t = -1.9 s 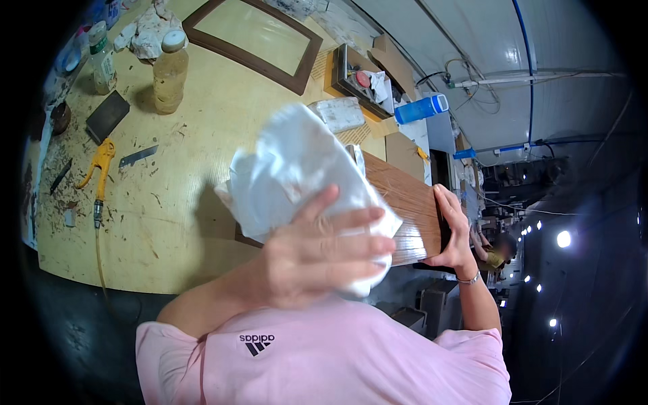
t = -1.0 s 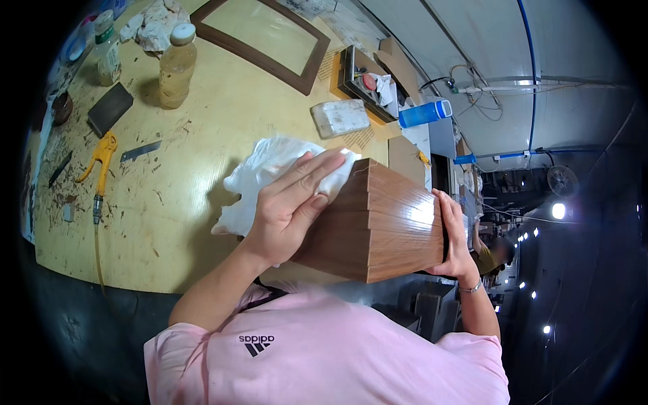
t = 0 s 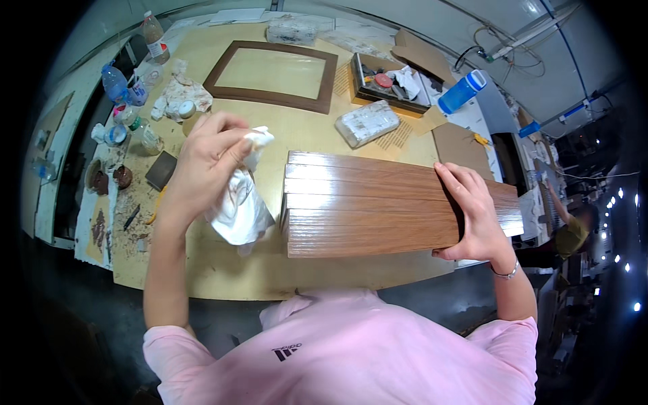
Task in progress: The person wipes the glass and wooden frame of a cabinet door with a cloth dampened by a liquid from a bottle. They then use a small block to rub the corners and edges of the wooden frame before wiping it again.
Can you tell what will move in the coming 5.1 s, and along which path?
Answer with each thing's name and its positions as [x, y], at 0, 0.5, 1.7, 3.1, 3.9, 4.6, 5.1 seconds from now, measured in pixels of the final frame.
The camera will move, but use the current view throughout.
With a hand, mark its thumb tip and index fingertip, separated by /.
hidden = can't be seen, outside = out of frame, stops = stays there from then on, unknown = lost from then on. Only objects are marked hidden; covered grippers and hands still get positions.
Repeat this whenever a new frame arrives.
white wiping cloth: [241, 197] [253, 184] [259, 180] [267, 159] [279, 219] [263, 196] [284, 169]
stack of wood-framed glass cabinet doors: [390, 208] [373, 215] [369, 219] [374, 207] [395, 201] [385, 203] [384, 202]
white-capped bottle of yellowish liquid: [190, 120] [190, 120] [208, 185] [203, 130] stops
left hand: [247, 141]/[253, 138] [210, 164]/[206, 163] [210, 190]/[222, 170] [272, 199]/[264, 183] [294, 240]/[290, 226] [280, 203]/[286, 188] [292, 212]/[295, 185]
right hand: [440, 252]/[439, 167] [444, 253]/[441, 170] [444, 255]/[446, 168] [445, 250]/[449, 163] [453, 246]/[460, 158] [448, 248]/[452, 163] [446, 248]/[450, 163]

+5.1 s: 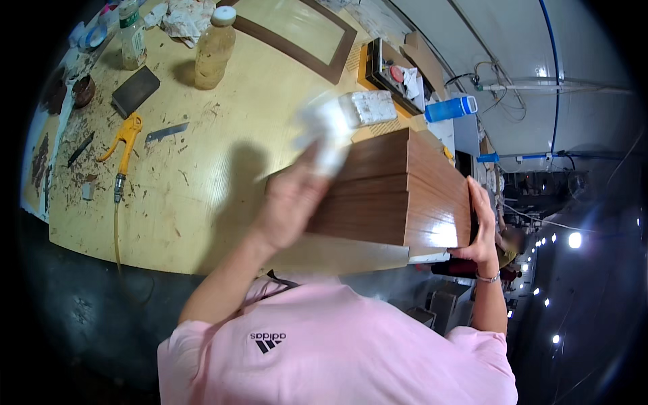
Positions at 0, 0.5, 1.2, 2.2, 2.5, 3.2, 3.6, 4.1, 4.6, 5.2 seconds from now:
white wiping cloth: [324, 132] [267, 162] [239, 145] [442, 141] [436, 159] [249, 125] [297, 104] [257, 128] stops
stack of wood-framed glass cabinet doors: [397, 192] [384, 188] [412, 204] [443, 211] [446, 211] [425, 201] [404, 198] [388, 207] stops
white-capped bottle of yellowish liquid: [215, 51] [215, 51] [215, 51] [215, 51] [215, 51] [215, 51] [215, 51] [206, 48] [203, 106] [188, 97]
left hand: [312, 183]/[319, 151] [265, 197]/[265, 177] [278, 171]/[274, 148] [394, 220]/[429, 191] [407, 228]/[431, 204] [238, 97]/[235, 109] [260, 94]/[268, 88] [211, 71]/[191, 49] [180, 111]/[205, 89] [165, 104]/[190, 83]

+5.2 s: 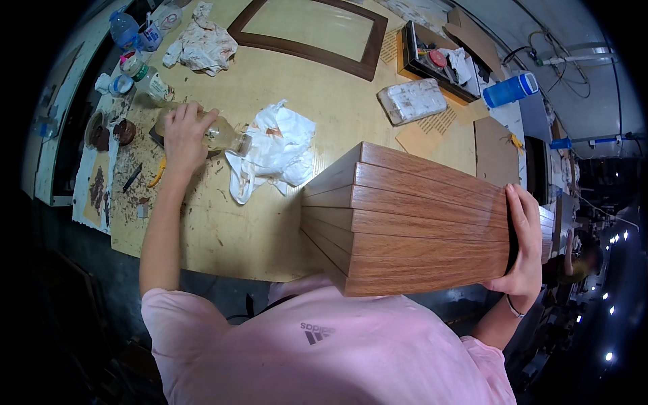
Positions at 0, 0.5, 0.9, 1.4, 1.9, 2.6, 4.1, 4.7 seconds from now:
white wiping cloth: [274, 149] [274, 149] [274, 149] [268, 165] [281, 206] [499, 206] [555, 233] [201, 135]
stack of wood-framed glass cabinet doors: [410, 223] [414, 225] [414, 228] [417, 219] [431, 203] [496, 238] [516, 237] [459, 211]
white-capped bottle of yellowish liquid: [208, 131] [212, 119] [223, 77] [228, 72] stops
left hand: [197, 134]/[215, 112] [199, 117]/[212, 92] [237, 91]/[224, 74] [261, 161]/[254, 150] [269, 188]/[272, 173] [412, 273]/[476, 195] [515, 262]/[536, 223] [196, 180]/[188, 156]
right hand: [481, 280]/[507, 191] [482, 281]/[507, 191] [481, 280]/[506, 192] [480, 277]/[505, 187] [478, 273]/[505, 186] [467, 258]/[512, 190] [524, 262]/[536, 207] [524, 266]/[529, 208]

